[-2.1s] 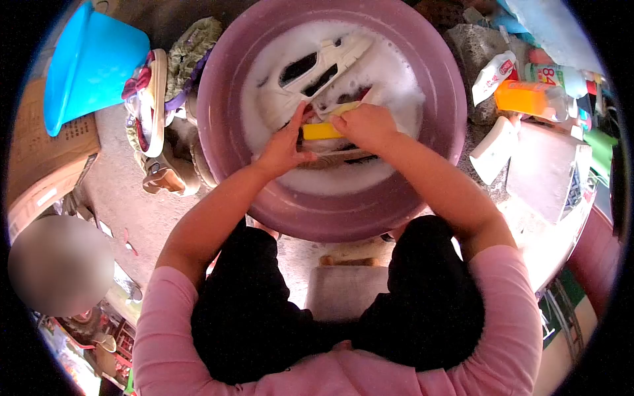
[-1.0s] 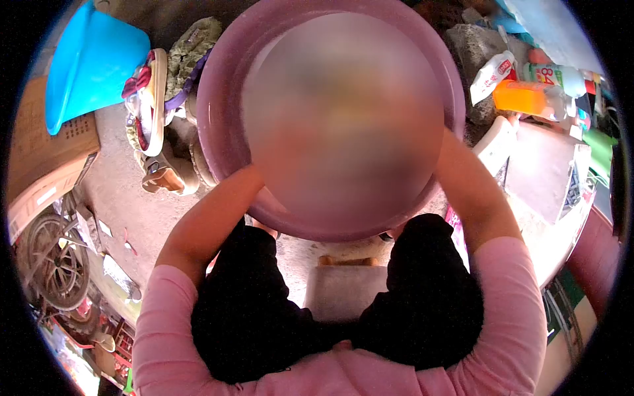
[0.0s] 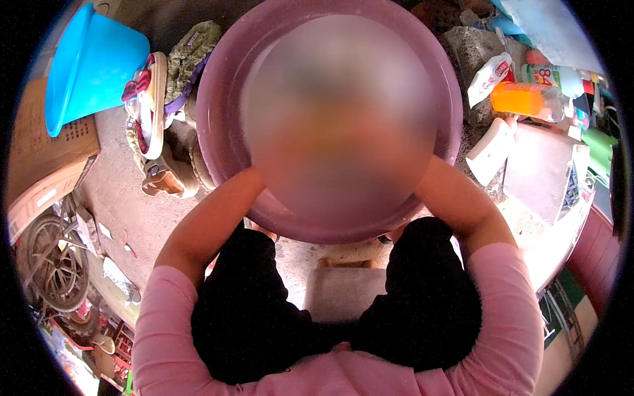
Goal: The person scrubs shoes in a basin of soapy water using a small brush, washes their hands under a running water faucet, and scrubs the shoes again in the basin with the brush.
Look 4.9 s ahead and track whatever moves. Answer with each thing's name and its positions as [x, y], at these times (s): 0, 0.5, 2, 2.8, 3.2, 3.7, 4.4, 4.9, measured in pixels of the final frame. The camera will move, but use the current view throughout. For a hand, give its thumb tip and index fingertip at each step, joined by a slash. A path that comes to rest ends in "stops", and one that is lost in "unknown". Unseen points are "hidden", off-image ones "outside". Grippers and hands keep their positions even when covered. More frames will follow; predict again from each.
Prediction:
yellow scrub brush: hidden hidden [371, 81] [317, 115] [327, 98] [295, 104] [351, 84] [328, 106]
cream sandal with red bow: hidden hidden [313, 102] [307, 154] [313, 154] [302, 146] [308, 146] [295, 180]
left hand: [314, 148]/[311, 117] [297, 139]/[288, 124] [303, 129]/[275, 110] [311, 142]/[299, 127] [301, 135]/[296, 128] [285, 129]/[285, 123] [290, 133]/[286, 119] [284, 125]/[281, 120]
right hand: [338, 127]/[353, 127] [376, 91]/[386, 105] [345, 117]/[352, 106] [335, 132]/[325, 108] [340, 121]/[332, 97] [314, 124]/[302, 109] [364, 104]/[361, 85] [359, 115]/[349, 100]

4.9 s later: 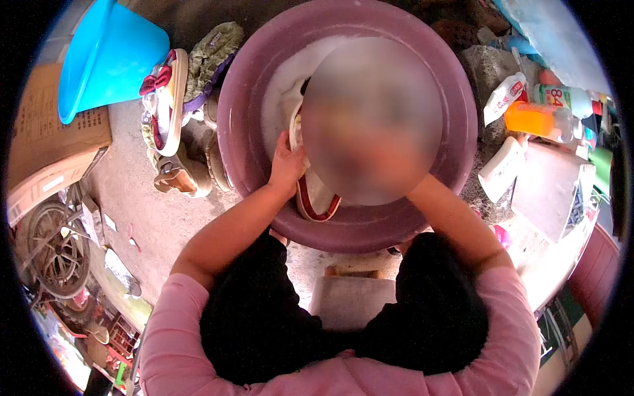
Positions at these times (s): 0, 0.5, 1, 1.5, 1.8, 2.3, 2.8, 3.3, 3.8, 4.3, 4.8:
yellow scrub brush: [350, 117] [326, 138] [338, 151] [336, 142] [326, 96] [325, 79] [328, 95] [385, 106] [327, 86] [320, 75] [324, 73]
cream sandal with red bow: [313, 188] [322, 158] [320, 157] [322, 159] [323, 156] [324, 154] [322, 155] [316, 146] [317, 148] [319, 150] [324, 149]
left hand: [307, 133]/[302, 128] [310, 143]/[301, 128] [309, 144]/[299, 124] [315, 145]/[296, 118] [316, 143]/[297, 113] [313, 142]/[298, 113] [314, 138]/[300, 112] [298, 127]/[289, 110] [295, 125]/[289, 114] [301, 130]/[297, 117] [309, 135]/[297, 112]
right hand: [379, 127]/[370, 113] [348, 158]/[336, 146] [353, 174]/[341, 156] [351, 161]/[335, 141] [339, 118]/[327, 102] [344, 96]/[332, 78] [347, 119]/[332, 102] [398, 127]/[393, 112] [352, 101]/[344, 89] [336, 93]/[327, 77] [343, 90]/[329, 71]

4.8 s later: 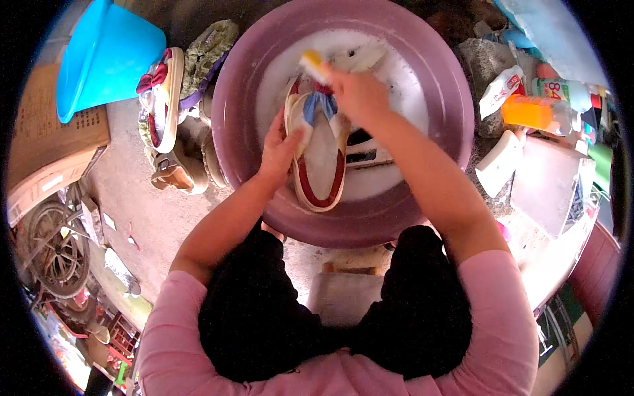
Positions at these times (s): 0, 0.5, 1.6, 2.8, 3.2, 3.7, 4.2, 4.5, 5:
yellow scrub brush: [317, 67] [315, 78] [329, 127] [312, 111] [322, 134] [321, 124] [319, 117] [321, 117] [324, 122]
cream sandal with red bow: [318, 144] [319, 144] [319, 147] [304, 142] stops
left hand: [303, 130]/[291, 107] [309, 139]/[303, 116] [302, 145]/[293, 106] [287, 130]/[281, 120] [290, 129]/[283, 114] [291, 130]/[282, 114] [293, 131]/[286, 116] [293, 128]/[284, 112] [293, 130]/[285, 109]
right hand: [336, 84]/[322, 66] [331, 106]/[320, 86] [346, 148]/[336, 127] [328, 133]/[320, 119] [334, 154]/[327, 140] [338, 143]/[330, 128] [335, 133]/[330, 124] [334, 136]/[328, 125] [338, 143]/[332, 125]

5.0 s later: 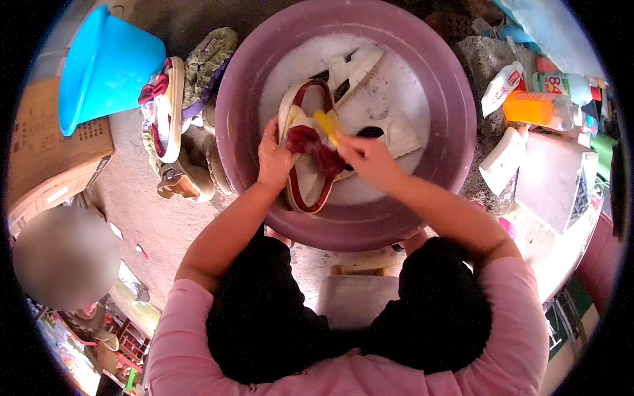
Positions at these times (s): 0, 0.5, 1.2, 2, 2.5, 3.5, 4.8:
yellow scrub brush: [328, 128] [328, 132] [389, 101] [355, 89] [334, 81] [387, 99] [383, 90]
cream sandal with red bow: [310, 147] [310, 147] [314, 145] [319, 145] [320, 146] [306, 140] [313, 104]
left hand: [297, 136]/[288, 116] [298, 137]/[285, 111] [297, 131]/[289, 108] [311, 153]/[294, 114] [311, 145]/[305, 119] [277, 131]/[263, 120] [286, 103]/[303, 84]
right hand: [342, 147]/[336, 130] [343, 155]/[336, 133] [403, 121]/[402, 108] [368, 119]/[362, 98] [352, 103]/[347, 85] [397, 112]/[394, 97] [392, 128]/[384, 110]

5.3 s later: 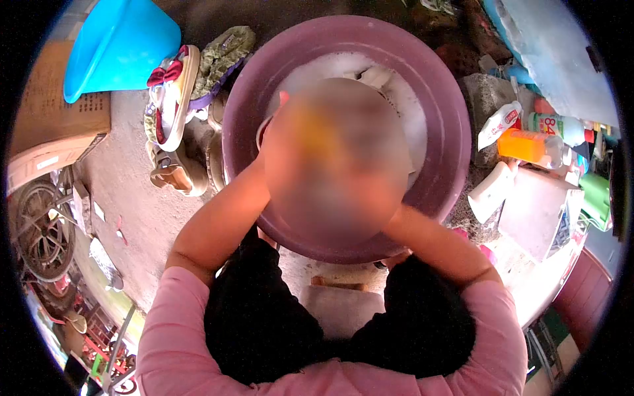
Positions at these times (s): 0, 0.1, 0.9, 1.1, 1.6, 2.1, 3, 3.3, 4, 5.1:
yellow scrub brush: [331, 134] [318, 139] [311, 152] [316, 91] [326, 85] [364, 123] [345, 95] [357, 92] [367, 110] [337, 143]
cream sandal with red bow: [330, 125] [331, 126] [317, 118] [312, 121] [308, 122] [310, 116] [315, 120] [314, 124] [323, 129] [328, 137]
left hand: [306, 104]/[328, 110] [300, 109]/[318, 113] [275, 102]/[313, 105] [297, 110]/[320, 105] [317, 133]/[322, 110] [283, 114]/[297, 106] [298, 127]/[299, 131] [302, 132]/[307, 129] [295, 148]/[276, 127] [314, 158]/[307, 136]
right hand: [344, 150]/[344, 152] [339, 170]/[329, 147] [334, 183]/[321, 160] [331, 124]/[324, 101] [338, 110]/[336, 91] [380, 154]/[376, 132] [354, 136]/[343, 113] [374, 117]/[364, 90] [380, 136]/[375, 117] [346, 167]/[338, 147]

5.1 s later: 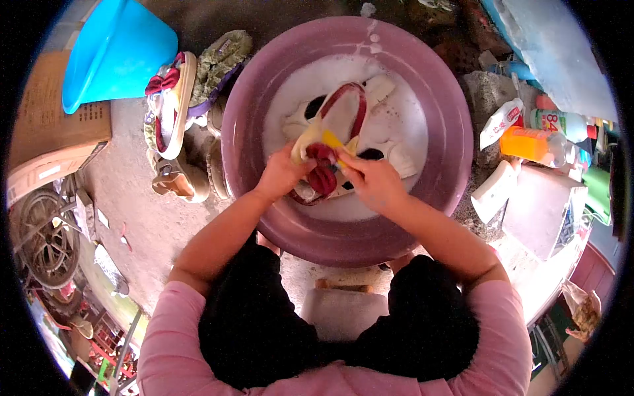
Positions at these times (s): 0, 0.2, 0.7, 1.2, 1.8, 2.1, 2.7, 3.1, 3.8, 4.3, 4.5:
yellow scrub brush: [337, 148] [364, 105] [354, 116] [344, 155] [357, 113] [372, 101] [376, 122] [378, 135] [339, 166] [357, 140] [358, 132]
cream sandal with red bow: [328, 142] [331, 149] [331, 145] [331, 146] [331, 146] [333, 152] [332, 146] [332, 142] [344, 155] [337, 160] [339, 154]
left hand: [315, 162]/[307, 141] [317, 171]/[309, 147] [318, 169]/[308, 142] [317, 169]/[306, 140] [316, 171]/[309, 142] [314, 175]/[310, 154] [311, 177]/[312, 152] [308, 166]/[300, 136] [313, 185]/[328, 162] [315, 179]/[322, 159] [314, 179]/[326, 154]
right hand: [347, 171]/[338, 151] [379, 124]/[373, 104] [365, 147]/[360, 126] [358, 169]/[351, 149] [367, 142]/[361, 121] [382, 127]/[380, 106] [366, 145]/[360, 125] [389, 158]/[388, 138] [363, 177]/[358, 160] [366, 161]/[363, 143] [370, 146]/[366, 132]

